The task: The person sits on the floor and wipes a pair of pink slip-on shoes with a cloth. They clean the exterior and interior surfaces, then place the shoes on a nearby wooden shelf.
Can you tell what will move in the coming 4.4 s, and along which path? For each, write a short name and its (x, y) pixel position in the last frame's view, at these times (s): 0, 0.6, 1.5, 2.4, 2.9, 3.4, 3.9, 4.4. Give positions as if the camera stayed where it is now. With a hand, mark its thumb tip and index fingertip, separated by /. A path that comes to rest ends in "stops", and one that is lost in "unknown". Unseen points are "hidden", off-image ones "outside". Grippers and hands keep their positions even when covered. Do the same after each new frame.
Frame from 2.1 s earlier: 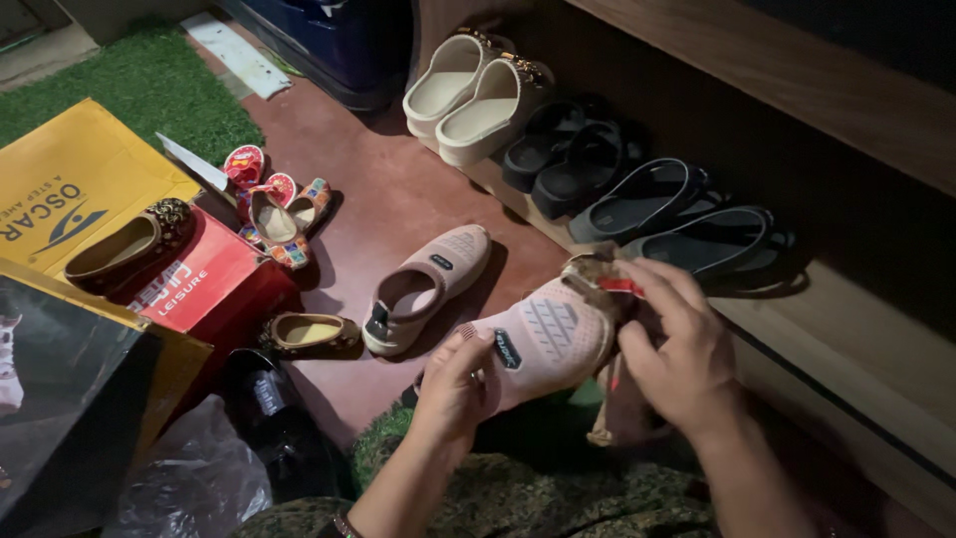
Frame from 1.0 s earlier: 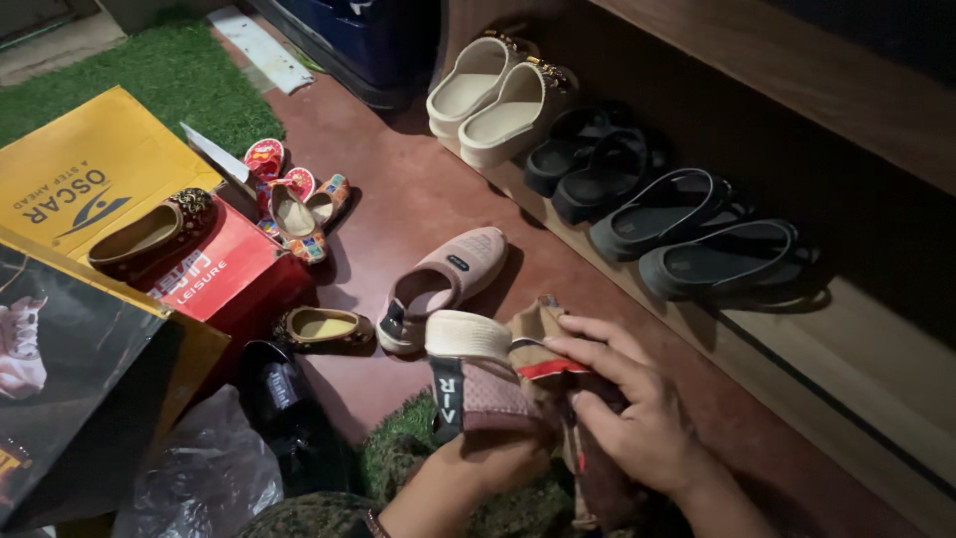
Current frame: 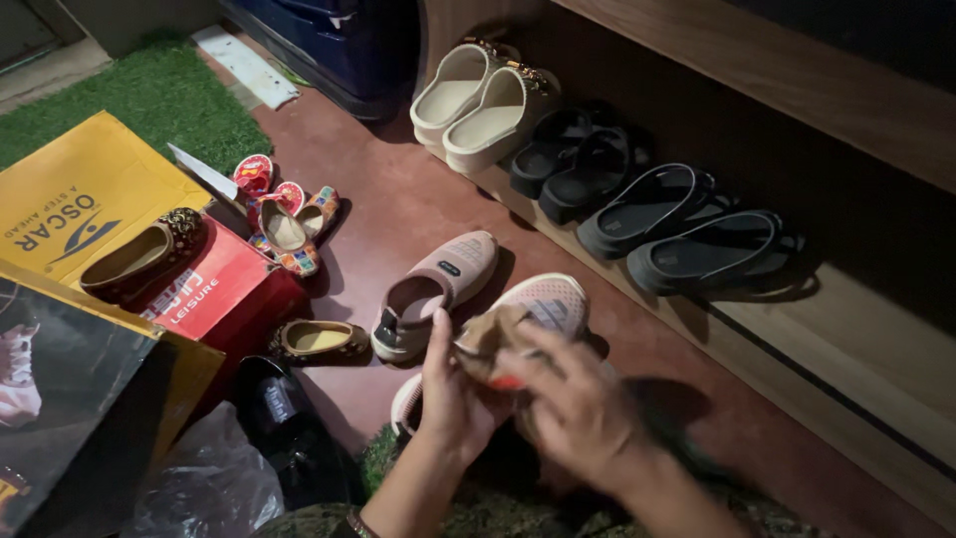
pink knit slip-on shoe: (515, 329) (497, 338) (495, 404) (516, 413) (554, 392) (495, 407) (517, 420) (520, 334)
brown cloth with red stripe: (500, 359) (490, 388) (555, 413) (606, 416) (698, 355) (588, 409) (620, 429) (599, 420)
left hand: (435, 312)/(515, 312) (458, 305)/(504, 342) (491, 325)/(494, 354) (519, 348)/(527, 392) (531, 423)/(513, 404) (494, 359)/(503, 295) (548, 391)/(571, 370) (538, 372)/(561, 345)
right hand: (540, 402)/(506, 355) (526, 426)/(494, 387) (569, 387)/(539, 345) (597, 378)/(564, 350) (693, 314)/(662, 313) (608, 380)/(563, 344) (631, 398)/(612, 366) (605, 403)/(584, 367)

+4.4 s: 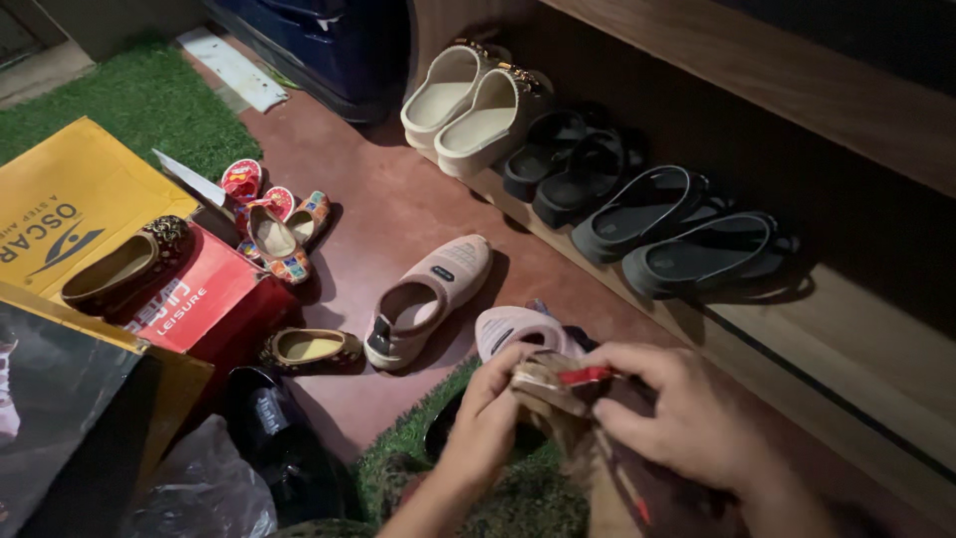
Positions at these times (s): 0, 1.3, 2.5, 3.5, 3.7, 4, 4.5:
pink knit slip-on shoe: (515, 341) (494, 421) (493, 392) (502, 410) (506, 404) (505, 392) (522, 370)
brown cloth with red stripe: (597, 426) (554, 393) (508, 442) (547, 479) (543, 485) (504, 465) (536, 423)
left hand: (535, 379)/(557, 351) (473, 336)/(484, 342) (499, 413)/(484, 404) (511, 371)/(498, 370) (522, 382)/(492, 367) (521, 375)/(497, 373) (498, 336)/(516, 352)
right hand: (603, 408)/(581, 372) (549, 380)/(537, 349) (507, 441)/(490, 411) (569, 468)/(545, 455) (563, 480)/(540, 461) (517, 459)/(496, 434) (545, 414)/(522, 388)

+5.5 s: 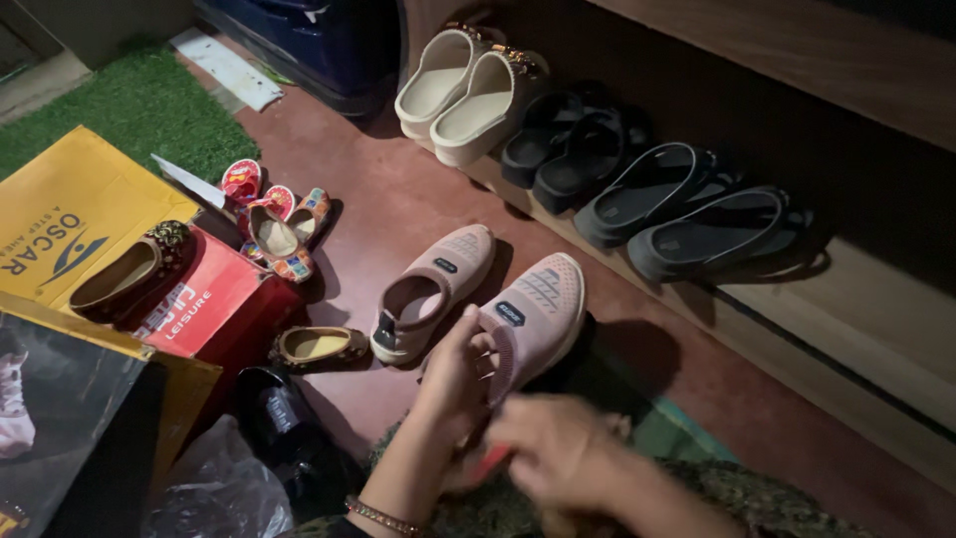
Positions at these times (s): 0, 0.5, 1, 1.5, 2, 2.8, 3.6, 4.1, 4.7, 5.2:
brown cloth with red stripe: (500, 471) (622, 364) (544, 455) (522, 463) (516, 467) (537, 450) (500, 493) (521, 451) (621, 346) (527, 416)
left hand: (472, 311)/(495, 337) (479, 314)/(501, 326) (475, 311)/(506, 349) (476, 311)/(508, 351) (478, 310)/(512, 352) (474, 315)/(503, 337) (476, 308)/(500, 348) (473, 311)/(498, 353) (477, 314)/(500, 320) (470, 312)/(505, 340)
right hand: (515, 466)/(498, 443) (617, 333)/(608, 308) (548, 438)/(529, 413) (532, 449)/(520, 420) (535, 459)/(518, 434) (530, 432)/(511, 400) (522, 486)/(504, 463) (539, 452)/(520, 424) (632, 311)/(631, 272) (536, 415)/(516, 388)

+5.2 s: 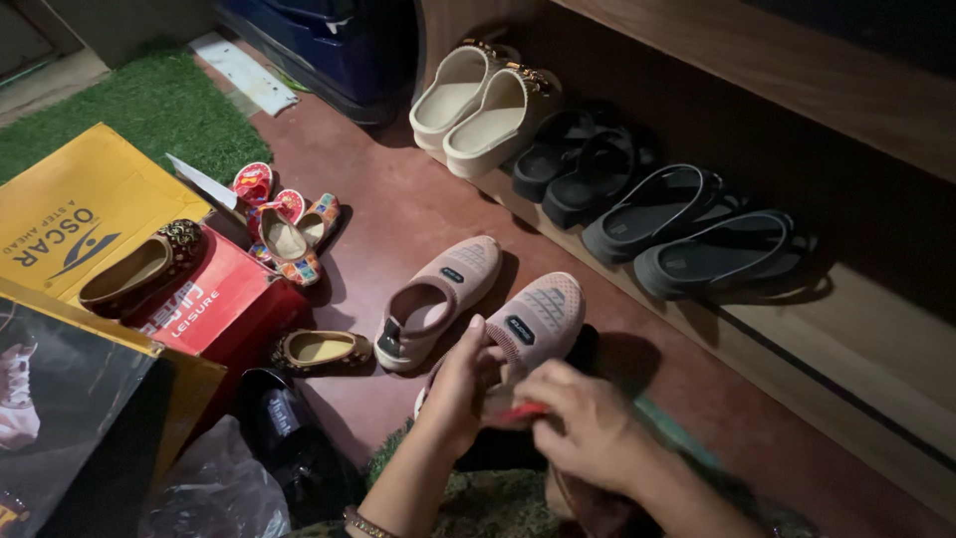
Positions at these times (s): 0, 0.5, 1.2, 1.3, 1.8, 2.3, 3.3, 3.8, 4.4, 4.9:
pink knit slip-on shoe: (515, 341) (515, 359) (513, 366) (521, 356) (510, 324) (515, 349) (557, 383) (556, 377) (540, 383) (544, 393)
brown cloth with red stripe: (530, 426) (597, 397) (592, 425) (581, 433) (609, 382) (654, 360) (599, 414) (617, 439) (614, 431) (600, 423)
left hand: (476, 320)/(509, 350) (498, 335)/(522, 359) (515, 339)/(533, 358) (506, 324)/(531, 350) (506, 324)/(514, 365) (544, 360)/(543, 381) (594, 425)/(602, 414) (544, 359)/(563, 370) (547, 374)/(550, 366) (576, 411)/(588, 376)
right hand: (540, 425)/(520, 398) (593, 356)/(583, 327) (582, 391)/(563, 365) (570, 415)/(546, 395) (609, 342)/(593, 308) (666, 321)/(666, 288) (605, 378)/(571, 348) (619, 410)/(576, 387) (616, 400)/(575, 372) (601, 379)/(573, 342)

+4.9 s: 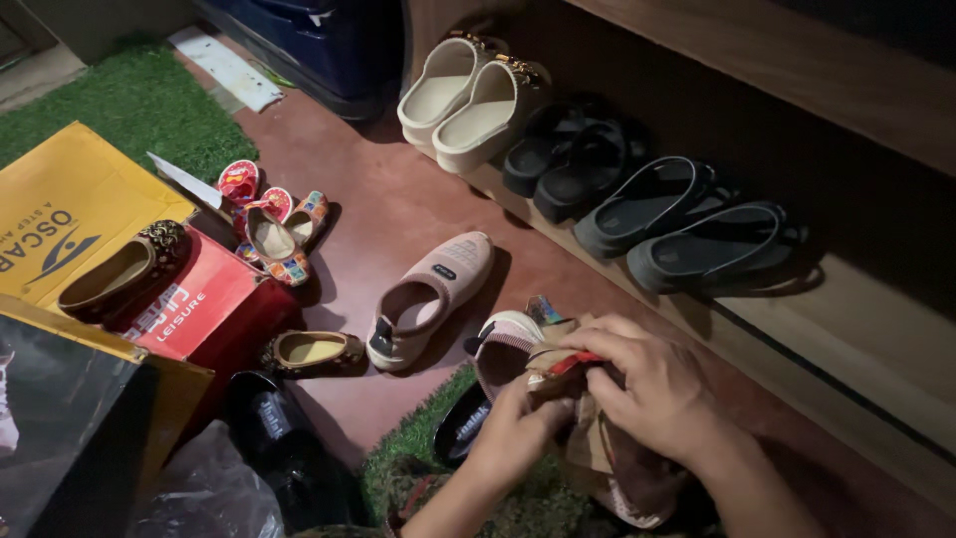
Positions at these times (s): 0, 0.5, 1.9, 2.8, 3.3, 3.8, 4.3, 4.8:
pink knit slip-on shoe: (538, 389) (548, 405) (527, 399) (490, 353) (497, 354) (500, 369) (488, 357) (503, 329)
brown cloth with red stripe: (595, 418) (593, 412) (631, 442) (550, 426) (576, 387) (595, 402) (615, 376) (594, 396)
left hand: (570, 406)/(582, 371) (538, 369)/(560, 374) (503, 346)/(502, 350) (453, 326)/(509, 321) (475, 331)/(516, 337) (562, 426)/(560, 409) (535, 431)/(544, 374) (504, 344)/(492, 325)
right hand: (595, 374)/(565, 338) (593, 386)/(565, 349) (643, 427)/(599, 410) (551, 390)/(524, 350) (603, 343)/(579, 318) (592, 361)/(562, 332) (628, 339)/(611, 296) (591, 346)/(576, 301)

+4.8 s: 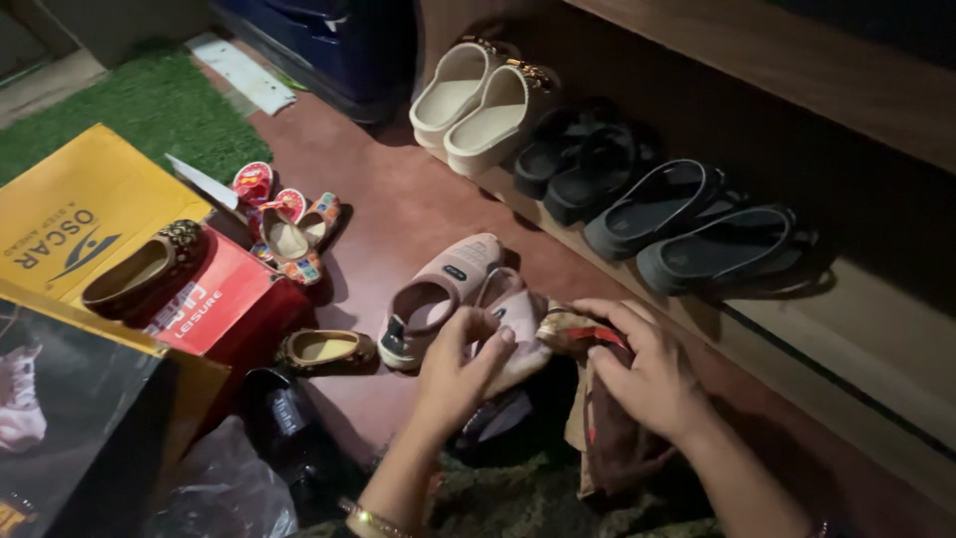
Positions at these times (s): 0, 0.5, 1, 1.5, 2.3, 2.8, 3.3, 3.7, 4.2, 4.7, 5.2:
pink knit slip-on shoe: (508, 329) (523, 360) (521, 331) (492, 358) outside outside outside (568, 500) (558, 435) (550, 387) (520, 429)
brown cloth with red stripe: (597, 396) (599, 409) (649, 392) (625, 441) outside outside outside (659, 441) (561, 414) (584, 343) (560, 386)
left hand: (509, 343)/(497, 324) (540, 403)/(526, 321) (507, 366)/(516, 348) (540, 390)/(532, 372) (602, 448)/(632, 453) outside/(717, 537) (603, 411)/(637, 466) (630, 456)/(602, 476) (529, 393)/(527, 424) (525, 318)/(553, 335) (524, 333)/(540, 354)
right hand: (595, 347)/(580, 302) (590, 366)/(570, 323) (658, 348)/(646, 296) (618, 402)/(605, 357) outside/(753, 492) outside outside (671, 463)/(637, 414) (562, 478)/(547, 464) (609, 355)/(589, 321) (558, 429)/(549, 383)

